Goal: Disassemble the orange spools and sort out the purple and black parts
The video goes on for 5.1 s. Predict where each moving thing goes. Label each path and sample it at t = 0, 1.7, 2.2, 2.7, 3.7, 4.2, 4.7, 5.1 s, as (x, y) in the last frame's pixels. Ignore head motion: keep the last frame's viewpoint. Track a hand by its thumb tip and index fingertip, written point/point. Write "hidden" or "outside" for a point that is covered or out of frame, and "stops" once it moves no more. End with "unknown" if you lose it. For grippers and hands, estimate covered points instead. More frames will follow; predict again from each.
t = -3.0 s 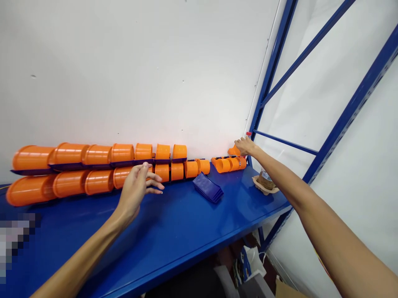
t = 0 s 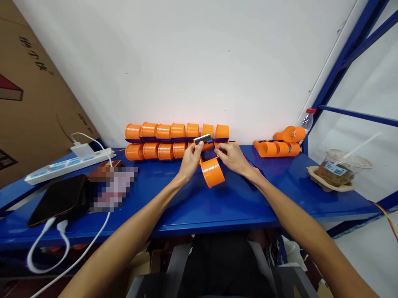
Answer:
orange spool: (211, 168) hidden hidden (204, 171) (204, 162) (204, 162) (252, 143) (277, 133)
purple sheet: (211, 147) (245, 164) (247, 166) (248, 167) hidden hidden hidden hidden
right hand: (215, 150)/(217, 159) (247, 151)/(245, 150) (246, 154)/(244, 152) (246, 163)/(248, 161) (208, 167)/(210, 155) (216, 171)/(198, 164) unknown

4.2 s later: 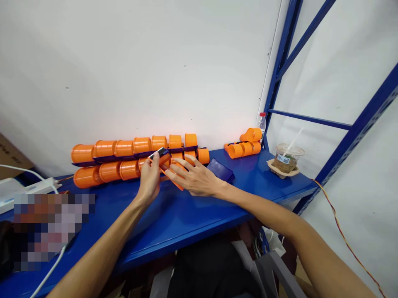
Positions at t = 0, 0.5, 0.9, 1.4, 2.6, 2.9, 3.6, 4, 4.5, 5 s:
orange spool: (173, 172) (218, 147) (241, 134) (242, 135) (247, 135) stops
left hand: (159, 150)/(163, 158) (157, 151)/(164, 154) (159, 151)/(167, 156) (160, 150)/(167, 157) (176, 163)/(172, 172) unknown

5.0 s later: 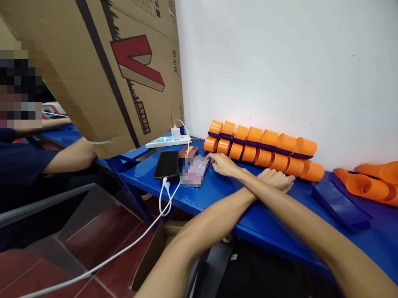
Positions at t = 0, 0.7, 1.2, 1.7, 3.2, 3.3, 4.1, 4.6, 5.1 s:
orange spool: (305, 147) (305, 147) (305, 147) (305, 147) (299, 160) (281, 172) (290, 190) (290, 190) (270, 167)
purple sheet: hidden hidden hidden hidden hidden (296, 148) (300, 165) (300, 164) (338, 182)
left hand: (291, 184)/(288, 183) (291, 185)/(288, 183) (291, 184)/(285, 183) (283, 174)/(283, 174) (276, 139)/(278, 149) (284, 141)/(278, 149) (299, 159)/(289, 157) (295, 159)/(288, 158) (268, 142)/(282, 154)
right hand: (214, 163)/(205, 160) (216, 164)/(207, 161) (219, 161)/(211, 154) (258, 146)/(251, 138) (302, 172)/(290, 147) (290, 185)/(271, 167) (297, 168)/(296, 178) (300, 169)/(295, 177) (346, 170)/(334, 173)

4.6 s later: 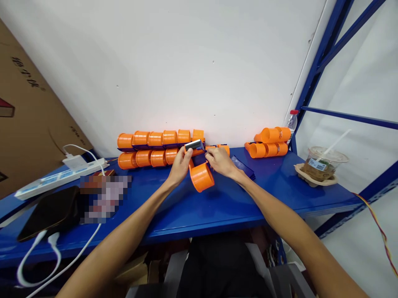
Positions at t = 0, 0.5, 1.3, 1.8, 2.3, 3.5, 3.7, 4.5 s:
orange spool: (201, 174) (180, 161) (191, 166) (200, 174) (195, 168) (242, 150) (242, 150) (246, 151)
purple sheet: (204, 150) (231, 154) (237, 165) hidden hidden hidden hidden hidden
left hand: (192, 148)/(195, 147) (171, 140)/(187, 146) (180, 142)/(192, 149) (192, 146)/(199, 153) (182, 146)/(187, 153) (187, 146)/(190, 150) (188, 147)/(189, 150) (190, 151)/(188, 150)
right hand: (207, 154)/(206, 161) (231, 144)/(230, 147) (235, 154)/(233, 153) (210, 153)/(211, 152) (209, 168)/(194, 155) (246, 154)/(242, 148) (248, 154)/(243, 147) (221, 158)/(219, 150)

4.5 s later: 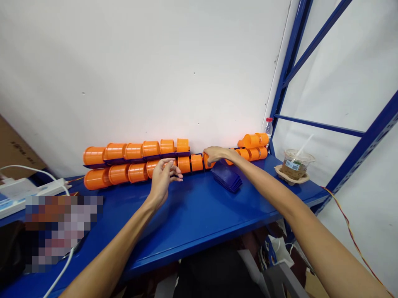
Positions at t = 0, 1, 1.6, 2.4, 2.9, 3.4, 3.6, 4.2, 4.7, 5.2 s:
orange spool: (209, 160) (175, 166) (189, 187) (194, 191) (177, 178) (185, 179) (181, 173) (224, 135) (236, 141) (240, 142)
purple sheet: hidden hidden hidden (205, 166) (215, 193) stops
left hand: (175, 161)/(173, 160) (160, 150)/(173, 153) (181, 159)/(185, 162) (181, 162)/(183, 162) (158, 152)/(174, 158) (169, 154)/(173, 163) (162, 154)/(165, 163) (168, 153)/(173, 158) (172, 154)/(175, 159) (183, 160)/(180, 164)
right hand: (208, 165)/(205, 157) (190, 178)/(171, 158) (192, 163)/(193, 162) (194, 166)/(193, 174) (203, 178)/(202, 176) (206, 167)/(204, 166) (199, 173)/(182, 159) (229, 142)/(223, 130) (244, 146)/(239, 139) (240, 144)/(233, 130)

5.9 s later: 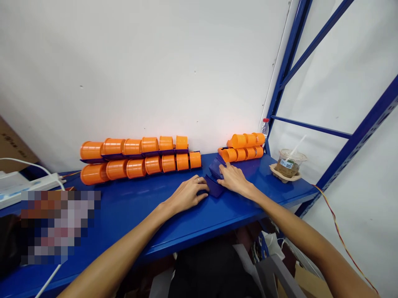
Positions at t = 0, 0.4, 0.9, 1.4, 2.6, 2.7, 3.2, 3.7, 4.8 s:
orange spool: (182, 143) (182, 143) (182, 143) (182, 143) (182, 143) (182, 143) (182, 143) (181, 142) (176, 172)
stack of purple sheets: (218, 169) (240, 168) (242, 167) (242, 167) (241, 170) (240, 169) (245, 169) stops
purple sheet: (213, 188) (223, 185) (229, 185) (225, 173) hidden hidden hidden hidden hidden
left hand: (206, 193)/(210, 193) (215, 191)/(217, 195) (221, 190)/(221, 195) (221, 182)/(230, 175) (218, 183)/(220, 184) (219, 183)/(220, 184) (199, 172)/(198, 175) (166, 150)/(167, 156) (172, 146)/(175, 150)
right hand: (219, 180)/(219, 171) (237, 178)/(239, 170) (242, 172)/(243, 173) (249, 163)/(249, 165) (246, 166)/(246, 160) (245, 163)/(246, 159) (209, 153)/(207, 145) (183, 151)/(177, 139) (187, 157)/(183, 156)

